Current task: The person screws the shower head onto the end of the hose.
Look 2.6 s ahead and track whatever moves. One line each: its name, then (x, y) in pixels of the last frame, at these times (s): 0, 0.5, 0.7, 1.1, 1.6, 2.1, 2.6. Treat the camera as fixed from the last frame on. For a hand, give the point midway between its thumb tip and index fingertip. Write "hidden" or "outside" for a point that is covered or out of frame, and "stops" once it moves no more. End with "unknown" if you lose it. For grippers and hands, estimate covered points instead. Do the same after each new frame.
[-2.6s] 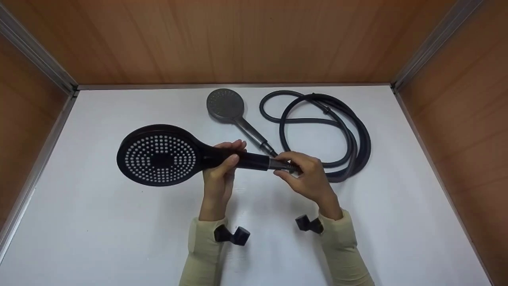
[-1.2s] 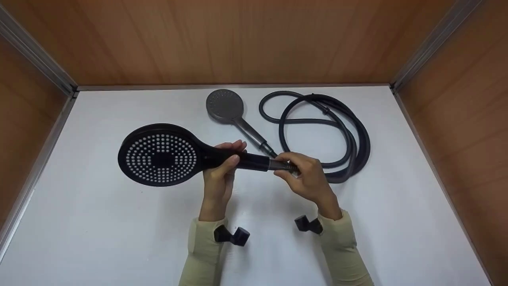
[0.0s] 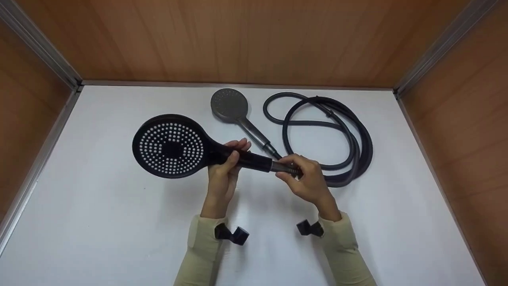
large black shower head: (198, 150) (203, 147) (206, 144) (210, 145) (216, 146) stops
right hand: (274, 170) (270, 171) (267, 172) (263, 175) stops

